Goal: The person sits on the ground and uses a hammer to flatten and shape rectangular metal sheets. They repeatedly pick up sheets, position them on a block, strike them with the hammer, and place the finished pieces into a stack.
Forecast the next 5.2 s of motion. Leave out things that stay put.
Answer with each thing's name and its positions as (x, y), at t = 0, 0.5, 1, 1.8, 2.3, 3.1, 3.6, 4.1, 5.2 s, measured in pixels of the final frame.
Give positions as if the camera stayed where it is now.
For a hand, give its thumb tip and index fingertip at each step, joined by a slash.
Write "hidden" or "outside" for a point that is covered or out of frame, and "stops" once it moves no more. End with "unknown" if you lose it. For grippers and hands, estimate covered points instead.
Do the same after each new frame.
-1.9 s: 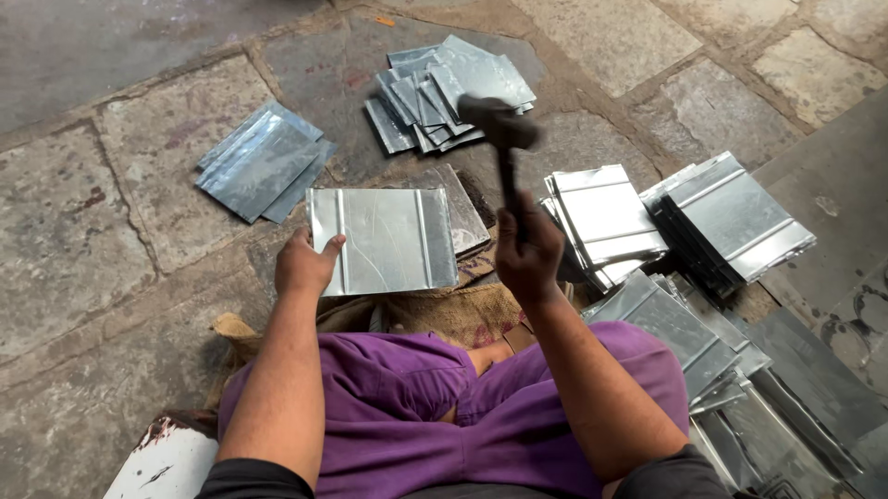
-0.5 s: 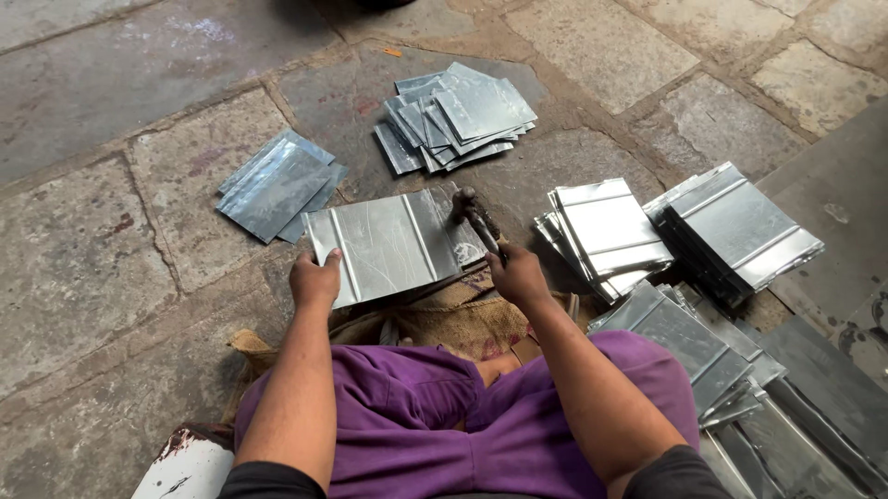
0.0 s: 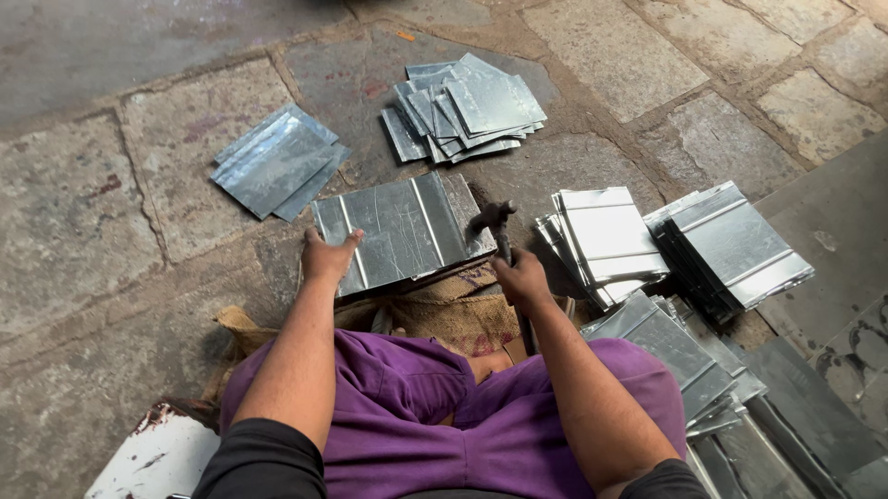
ball-peen hammer: (504, 249) (500, 254) (647, 224) (728, 351) (717, 270) (480, 269) (630, 313) (734, 316) (626, 185)
left hand: (359, 232)/(308, 230) (358, 225)/(317, 226) (362, 224)/(317, 223) (365, 223)/(320, 224) (365, 223)/(320, 223) (369, 222)/(325, 223) stops
right hand: (497, 264)/(503, 268) (491, 260)/(501, 262) (624, 279)/(602, 243) (681, 314)/(635, 315) (680, 284)/(632, 273) (516, 270)/(510, 290) (564, 277)/(544, 293) (623, 289)/(596, 277) (584, 249)/(567, 246)

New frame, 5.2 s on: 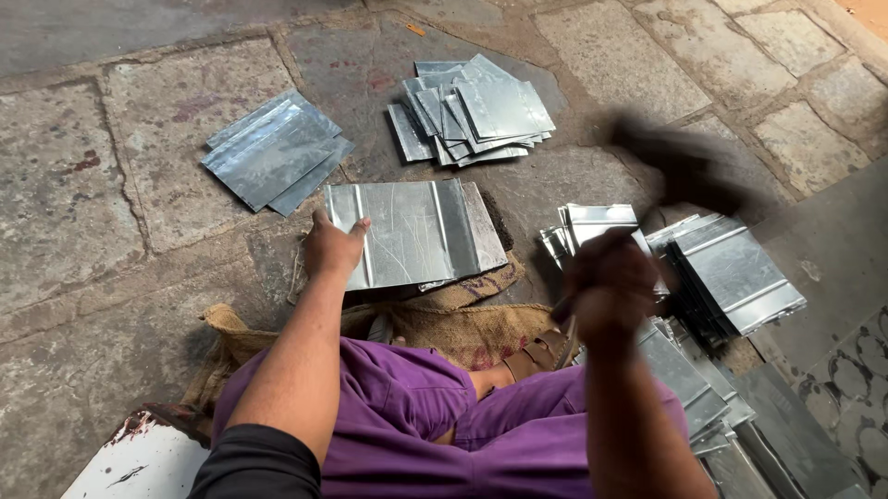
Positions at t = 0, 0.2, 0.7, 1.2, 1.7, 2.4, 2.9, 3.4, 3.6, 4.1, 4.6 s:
ball-peen hammer: (649, 215) (661, 340) (760, 335) (633, 207) (505, 241) (594, 189) (507, 245) (483, 266) (540, 199) (481, 251) (503, 245)
right hand: (603, 274)/(583, 269) (589, 306)/(573, 289) (687, 333)/(655, 295) (609, 262)/(592, 268) (515, 271)/(511, 274) (575, 256)/(566, 260) (504, 268)/(501, 270) (492, 273)/(492, 269) (536, 252)/(544, 233) (491, 272)/(497, 261) (501, 271)/(505, 267)

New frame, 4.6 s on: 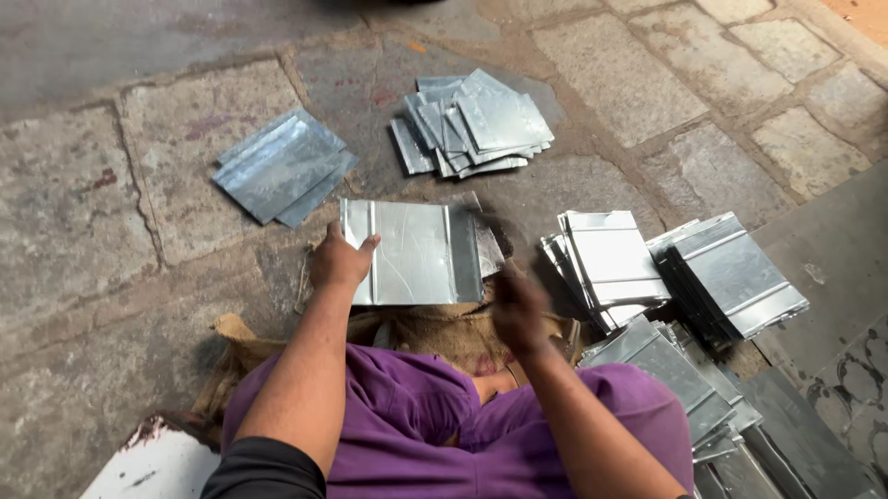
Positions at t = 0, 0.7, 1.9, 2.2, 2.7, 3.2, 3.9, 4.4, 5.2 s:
ball-peen hammer: (501, 249) (489, 257) (481, 252) (595, 160) (518, 206) (488, 242) (499, 221) (480, 247) (498, 245)
ridged rectangular metal sheet: (411, 252) (412, 262) (410, 263) (412, 264) (408, 263) (410, 268) (411, 266) (410, 267) (411, 275)
right hand: (499, 275)/(503, 271) (493, 273)/(492, 273) (501, 267)/(495, 275) (571, 231)/(571, 225) (517, 244)/(517, 246) (494, 260)/(490, 258) (503, 254)/(508, 242) (492, 256)/(494, 243) (505, 272)/(508, 259)

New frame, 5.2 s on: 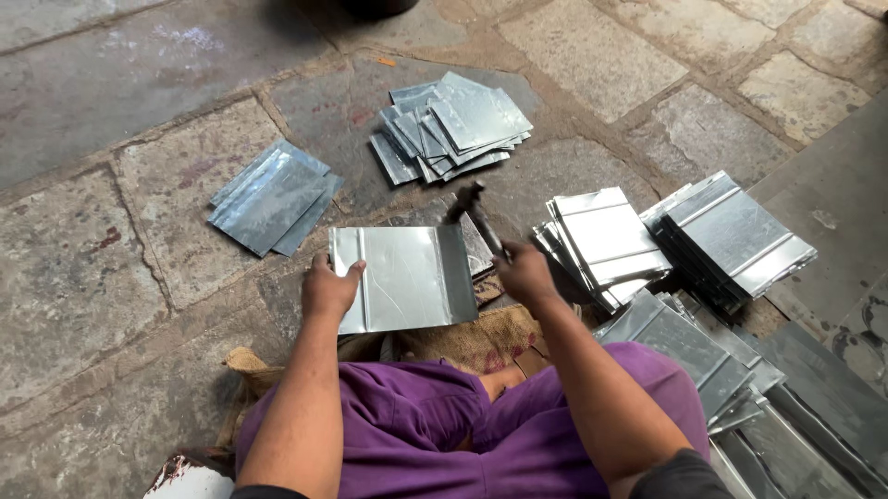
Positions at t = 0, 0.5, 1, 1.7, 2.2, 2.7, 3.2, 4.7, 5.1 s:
ball-peen hammer: (486, 233) (593, 194) (568, 216) (491, 244) (667, 239) (553, 246) (513, 257) (493, 249) (663, 269)
ridged rectangular metal sheet: (404, 277) (392, 249) (410, 240) (388, 244) (387, 243) (389, 246) (393, 248) (401, 255) (404, 252)
left hand: (363, 261)/(329, 257) (343, 241)/(346, 246) (337, 261)/(324, 246) (360, 253)/(319, 271) (364, 250)/(322, 271) (365, 251)/(320, 267) (367, 252)/(323, 269) (375, 249)/(334, 265) (376, 249)/(335, 263)
right hand: (496, 259)/(499, 245) (578, 227)/(570, 212) (560, 248)/(555, 235) (501, 275)/(504, 254) (564, 270)/(567, 255) (527, 277)/(531, 252) (506, 287)/(504, 271) (505, 280)/(505, 271) (556, 267)/(560, 247)

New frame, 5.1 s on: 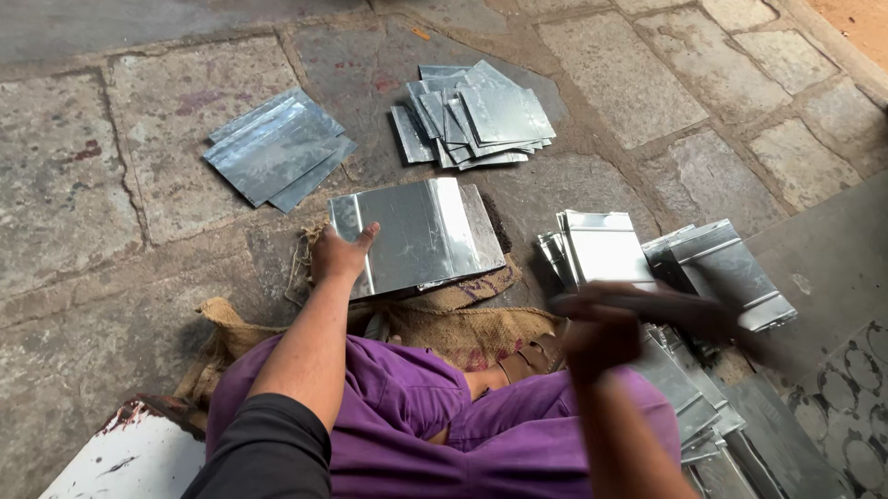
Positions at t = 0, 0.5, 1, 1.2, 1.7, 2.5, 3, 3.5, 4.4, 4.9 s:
ball-peen hammer: (687, 312) (794, 281) (662, 209) (724, 296) (773, 260) (552, 260) (709, 264) (645, 188) (515, 225) (504, 247)
right hand: (578, 287)/(585, 268) (653, 289)/(660, 258) (675, 275)/(624, 259) (582, 288)/(587, 271) (630, 279)/(645, 261) (529, 281)/(527, 269) (603, 279)/(618, 263) (575, 256)/(581, 247) (518, 271)/(525, 251) (499, 290)/(504, 281)

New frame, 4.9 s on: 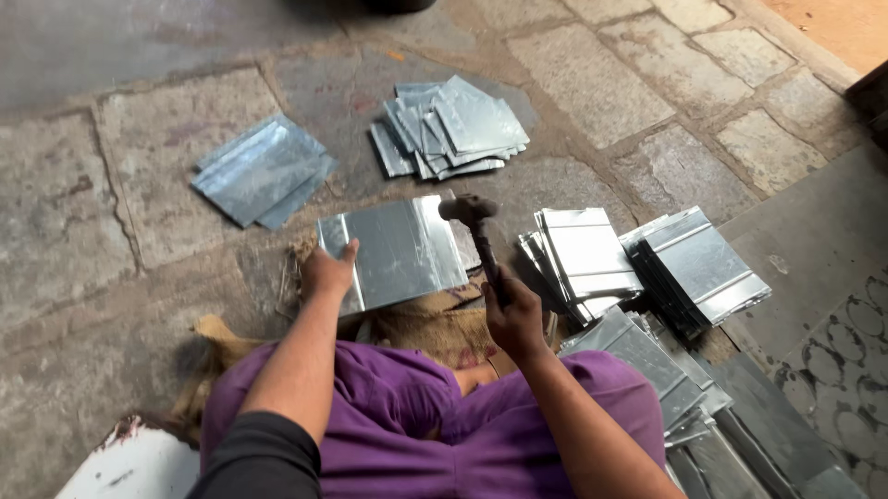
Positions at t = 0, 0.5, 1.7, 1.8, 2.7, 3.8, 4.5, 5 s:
ball-peen hammer: (484, 249) (532, 228) (753, 266) (667, 249) (498, 216) (473, 235) (497, 203) (476, 241)
ridged rectangular metal sheet: (393, 252) (387, 247) (396, 264) (395, 263) (395, 263) (392, 268) stops
left hand: (357, 245)/(330, 262) (352, 239)/(329, 257) (359, 248)/(318, 250) (360, 248)/(318, 248) (358, 247)/(320, 250) (368, 256)/(314, 251) (365, 256)/(320, 260) (367, 257)/(328, 266)
right hand: (483, 291)/(488, 282) (533, 278)/(535, 264) (636, 259)/(630, 237) (545, 265)/(542, 248) (506, 265)/(509, 247) (483, 265)/(483, 264) (508, 251)/(507, 249) (484, 265)/(483, 265)

